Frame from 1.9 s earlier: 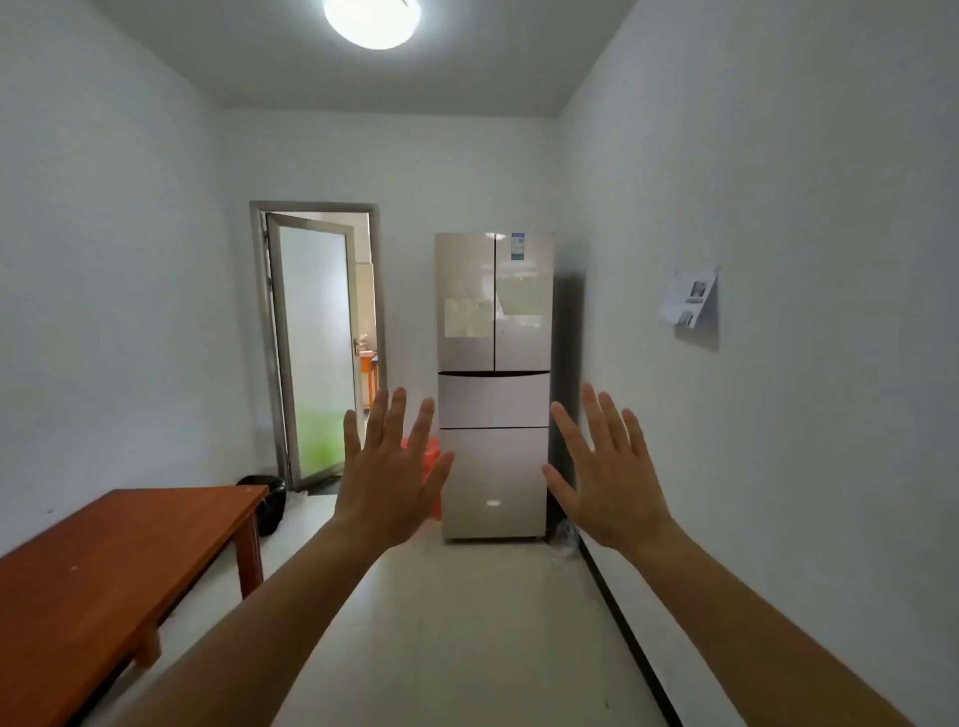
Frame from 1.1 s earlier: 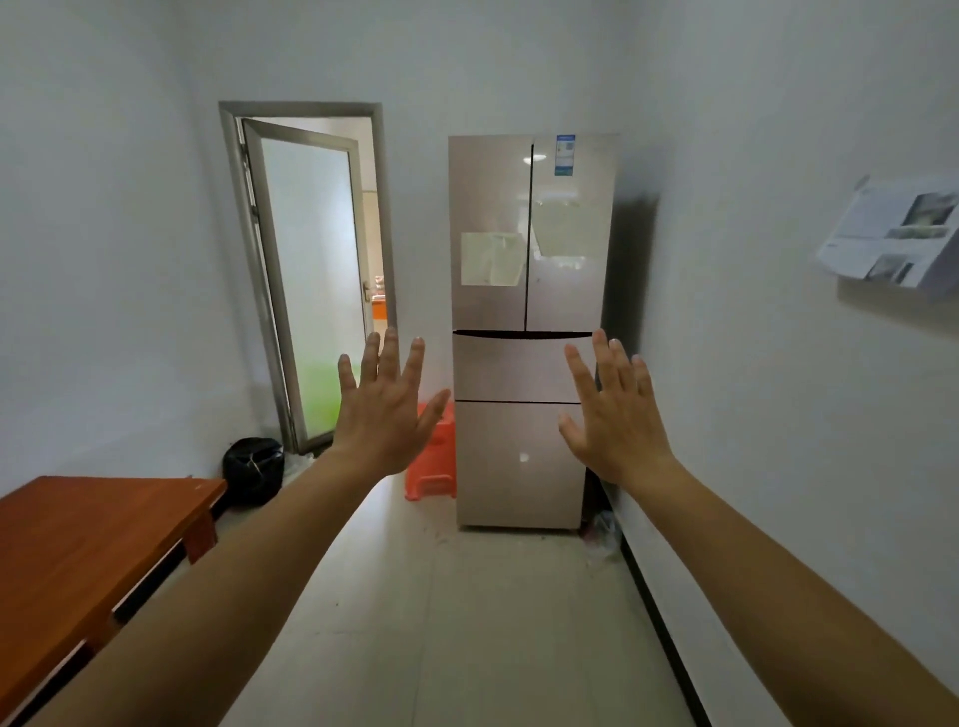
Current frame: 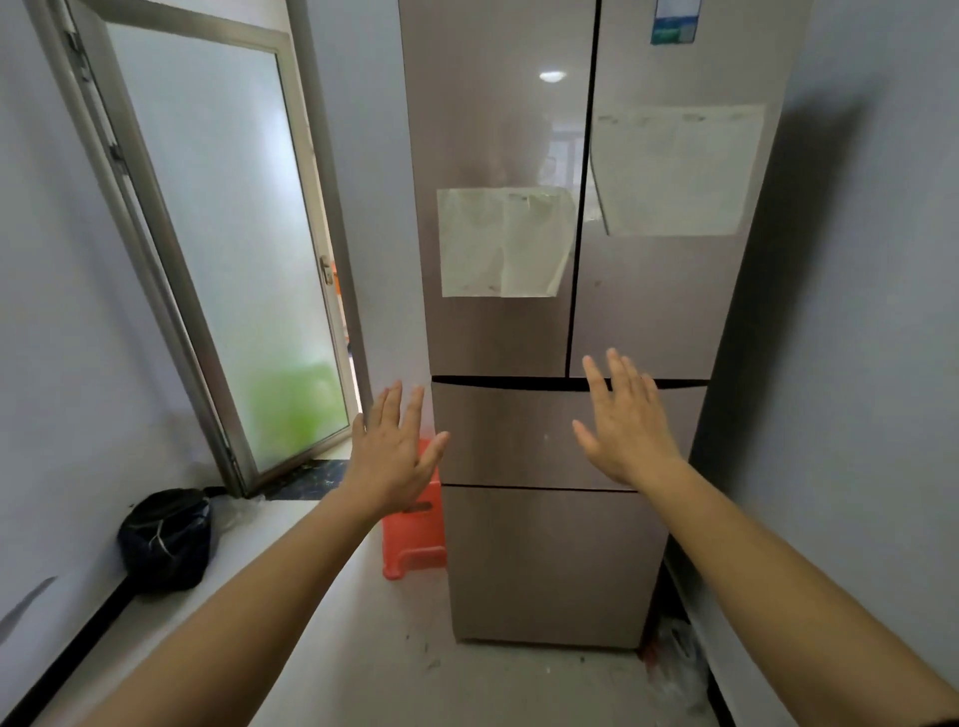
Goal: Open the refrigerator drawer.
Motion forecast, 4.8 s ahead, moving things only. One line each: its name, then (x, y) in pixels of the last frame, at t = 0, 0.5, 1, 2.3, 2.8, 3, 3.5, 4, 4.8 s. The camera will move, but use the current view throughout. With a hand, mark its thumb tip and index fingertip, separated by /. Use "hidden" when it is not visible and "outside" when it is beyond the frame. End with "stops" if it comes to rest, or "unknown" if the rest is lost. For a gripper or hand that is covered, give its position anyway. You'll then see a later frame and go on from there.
refrigerator middle compartment door: (562, 436) (562, 436) (570, 436) (713, 559) (772, 565) (788, 572) (754, 508) stops
left hand: (442, 428)/(415, 381) (440, 384)/(420, 369) (430, 367)/(440, 385) (708, 477)/(718, 458) (789, 497)/(802, 468) (771, 489)/(782, 464) (548, 442)/(545, 411) (522, 411)/(516, 410) (517, 395)/(522, 409)
right hand: (573, 417)/(593, 353) (503, 396)/(516, 369) (488, 416)/(511, 386) (728, 556)/(766, 523) (824, 593)/(907, 546) (833, 584)/(911, 549) (622, 481)/(644, 441) (551, 435)/(569, 418) (578, 398)/(568, 402)

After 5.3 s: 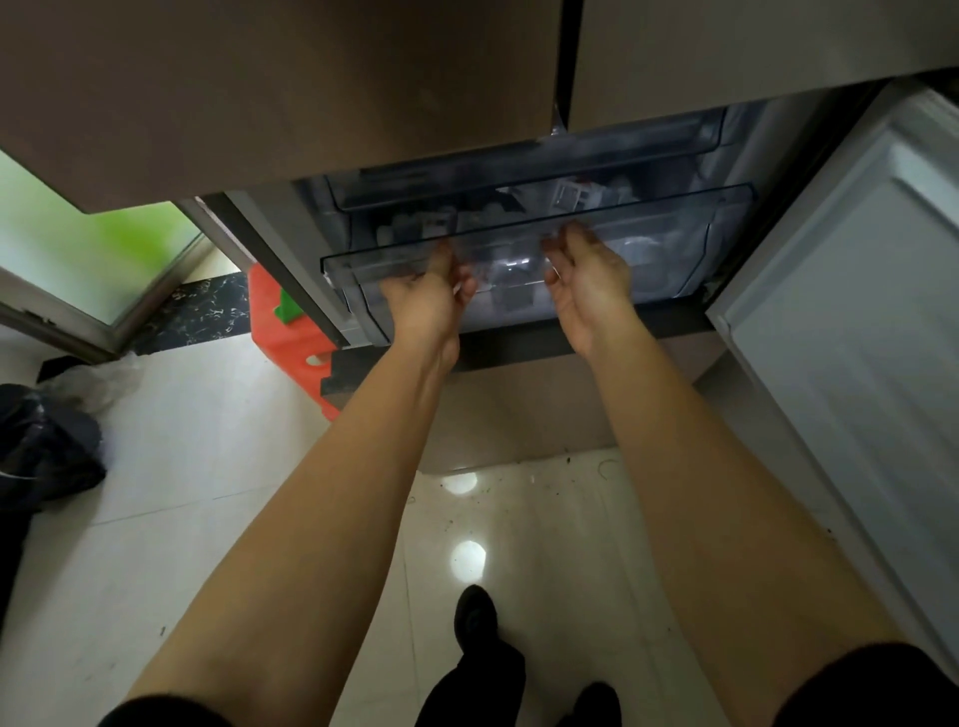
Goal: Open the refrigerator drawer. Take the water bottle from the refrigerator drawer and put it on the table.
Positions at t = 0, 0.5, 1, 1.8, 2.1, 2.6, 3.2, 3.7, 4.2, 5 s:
clear plastic refrigerator drawer: (532, 255) (552, 303) (554, 328) (533, 331) stops
water bottle with red label: hidden (618, 360) (618, 360) (618, 360) (618, 360) (599, 332) (638, 286) (623, 272) (481, 273) hidden
water bottle with red label: (569, 196) (569, 196) (569, 196) (603, 299) (594, 299) (595, 291) (733, 240) (770, 244) (670, 267) outside
left hand: (446, 247)/(433, 263) (461, 342)/(443, 350) (464, 394)/(462, 423) (530, 339)/(508, 338) (558, 341)/(537, 364) (542, 357)/(541, 332) (645, 261)/(623, 234) (615, 208)/(585, 219) (472, 227)/(472, 215) unknown
right hand: (564, 232)/(556, 227) (600, 324)/(583, 325) (613, 377)/(597, 398) (661, 304)/(671, 299) (614, 327)/(624, 287) (601, 321)/(611, 270) (693, 266)/(746, 215) (712, 270)/(782, 219) (603, 305)/(686, 234) outside

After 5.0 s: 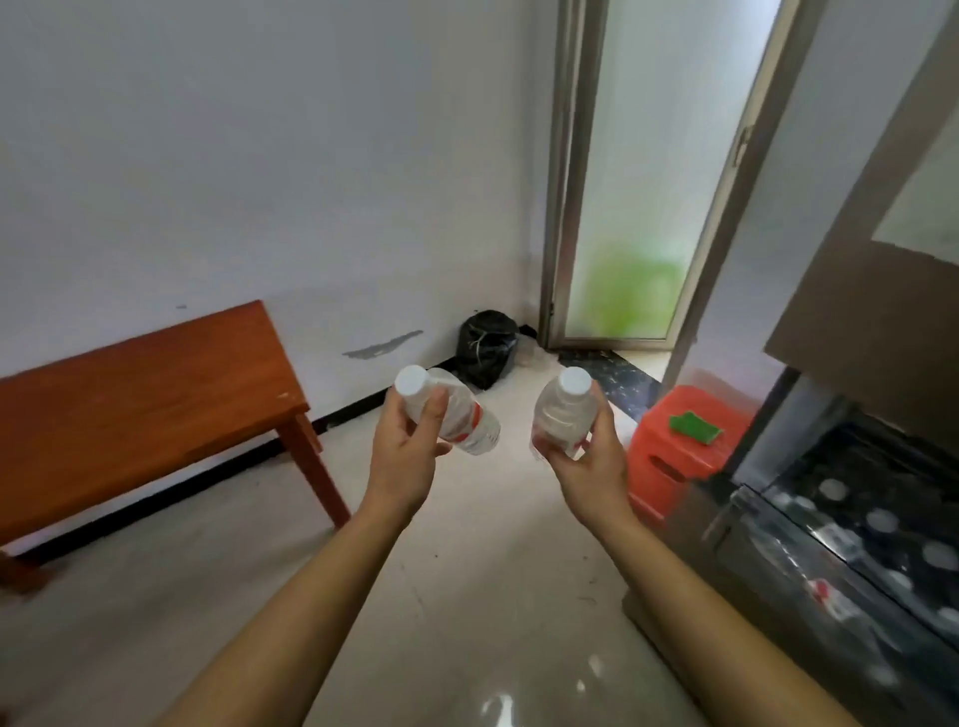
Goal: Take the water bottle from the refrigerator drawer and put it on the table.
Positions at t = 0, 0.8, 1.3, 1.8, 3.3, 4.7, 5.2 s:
water bottle with red label: (453, 412) outside outside outside outside hidden hidden
water bottle with red label: (563, 415) (66, 403) (22, 328) outside outside hidden hidden
left hand: (438, 388)/(435, 375) outside outside outside outside (398, 366)/(456, 318) (759, 473)/(812, 417)
right hand: (535, 440)/(585, 381) (54, 435)/(86, 375) (6, 345)/(27, 307) outside/(7, 328) outside/(1, 315) (467, 480)/(545, 468) (836, 614)/outside

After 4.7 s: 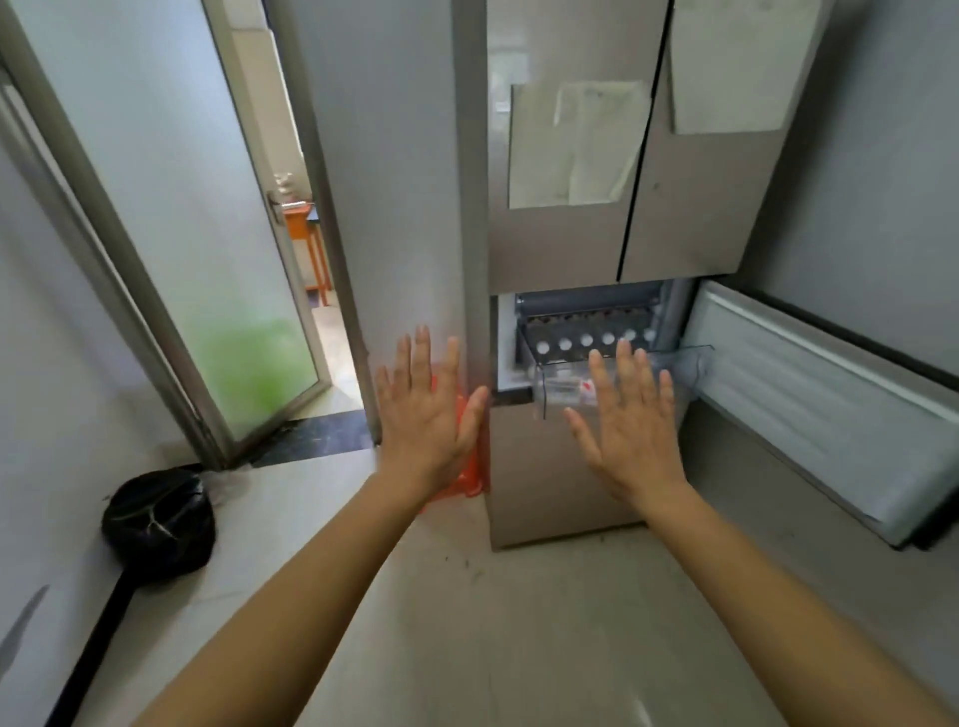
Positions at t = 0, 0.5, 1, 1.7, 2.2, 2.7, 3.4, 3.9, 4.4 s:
water bottle with red label: (577, 390) (577, 390) (577, 390) (577, 390) (577, 388) (583, 399) (586, 331) (554, 321) (444, 518)
water bottle with red label: hidden hidden (606, 330) (573, 353) (587, 346) (629, 317) (646, 292) (609, 295) (503, 406)
left hand: (485, 386)/(452, 341) (605, 312)/(591, 280) (606, 327)/(587, 306) (576, 355)/(555, 338) (571, 374)/(552, 368) (582, 381)/(583, 384) (583, 343)/(579, 314) (574, 341)/(542, 326) (456, 513)/(387, 524)
right hand: (571, 412)/(600, 355) (670, 328)/(695, 289) (656, 320)/(660, 293) (581, 369)/(568, 351) (597, 363)/(587, 346) (643, 341)/(637, 319) (658, 322)/(650, 292) (604, 334)/(602, 300) (502, 459)/(480, 400)

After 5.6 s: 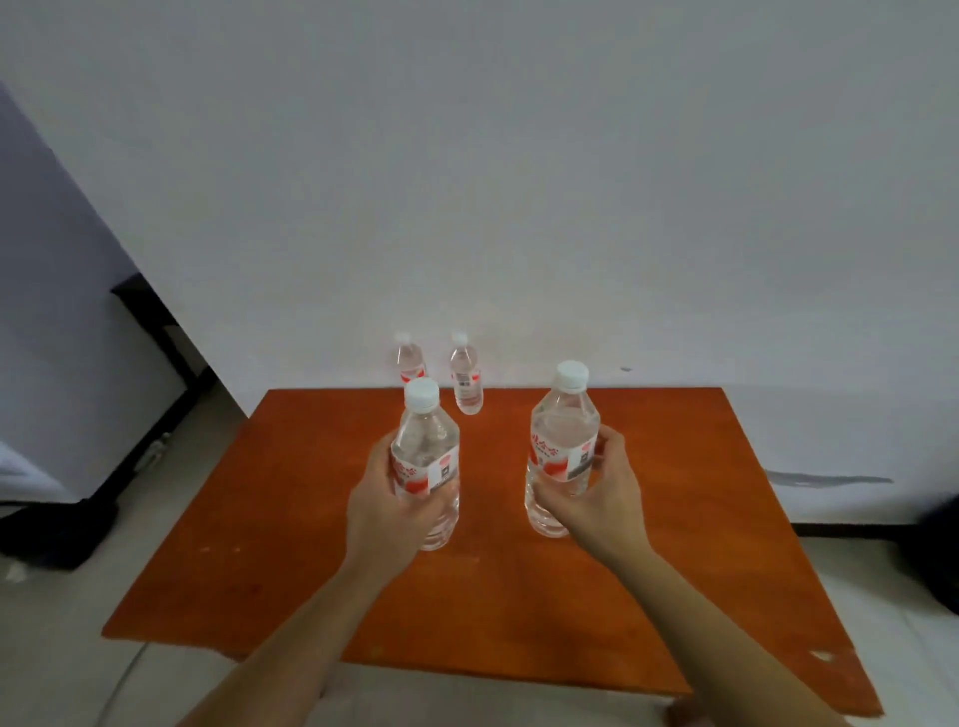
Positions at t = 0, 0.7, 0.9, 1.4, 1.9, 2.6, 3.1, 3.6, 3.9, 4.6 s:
water bottle with red label: (426, 465) (378, 356) (365, 366) (378, 360) (370, 345) (326, 340) hidden hidden hidden hidden
water bottle with red label: (562, 450) (476, 364) (481, 364) (490, 357) (478, 344) (426, 325) hidden hidden hidden hidden
left hand: (457, 484)/(415, 432) (401, 373)/(380, 347) (384, 375)/(358, 358) (395, 368)/(370, 355) (384, 343)/(364, 327) (501, 326)/(512, 281) outside unknown
right hand: (526, 479)/(578, 424) (470, 390)/(514, 369) (472, 389)/(513, 371) (483, 378)/(515, 366) (476, 365)/(517, 340) (581, 382)/(638, 351) unknown

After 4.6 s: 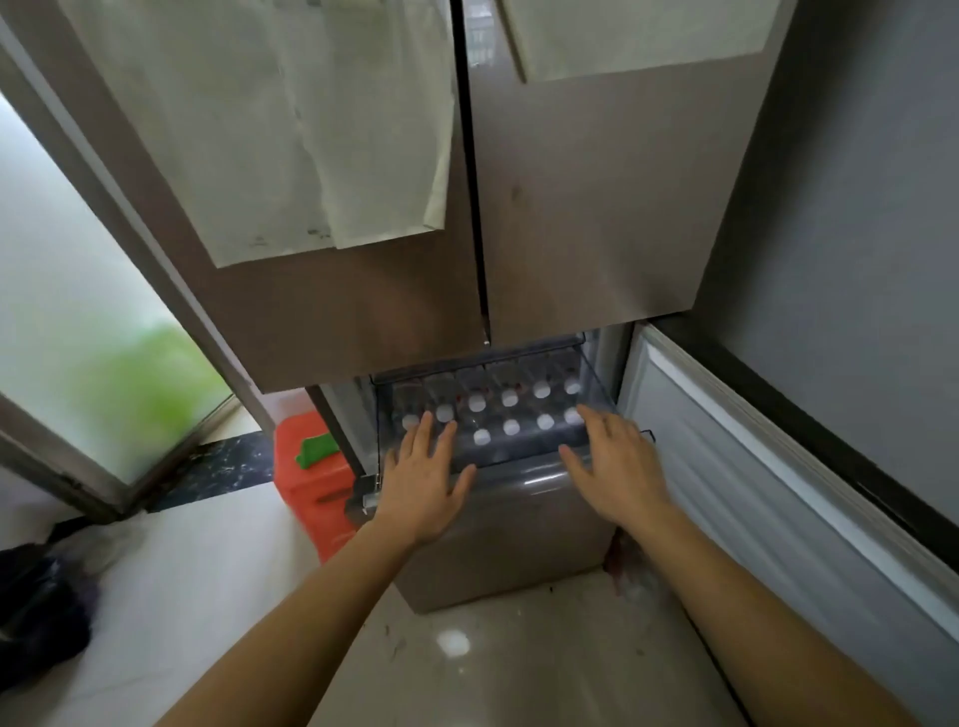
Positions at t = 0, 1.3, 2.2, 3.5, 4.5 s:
water bottle with red label: (442, 393) (442, 410) (472, 439) (438, 408) hidden
water bottle with red label: (536, 373) (511, 391) (538, 416) (506, 396) outside
left hand: (472, 462)/(450, 417) (457, 437)/(429, 431) (479, 419)/(459, 414) (462, 422)/(421, 391) unknown
right hand: (563, 447)/(583, 407) (507, 418)/(524, 430) (536, 402)/(550, 398) (505, 432)/(511, 378) outside

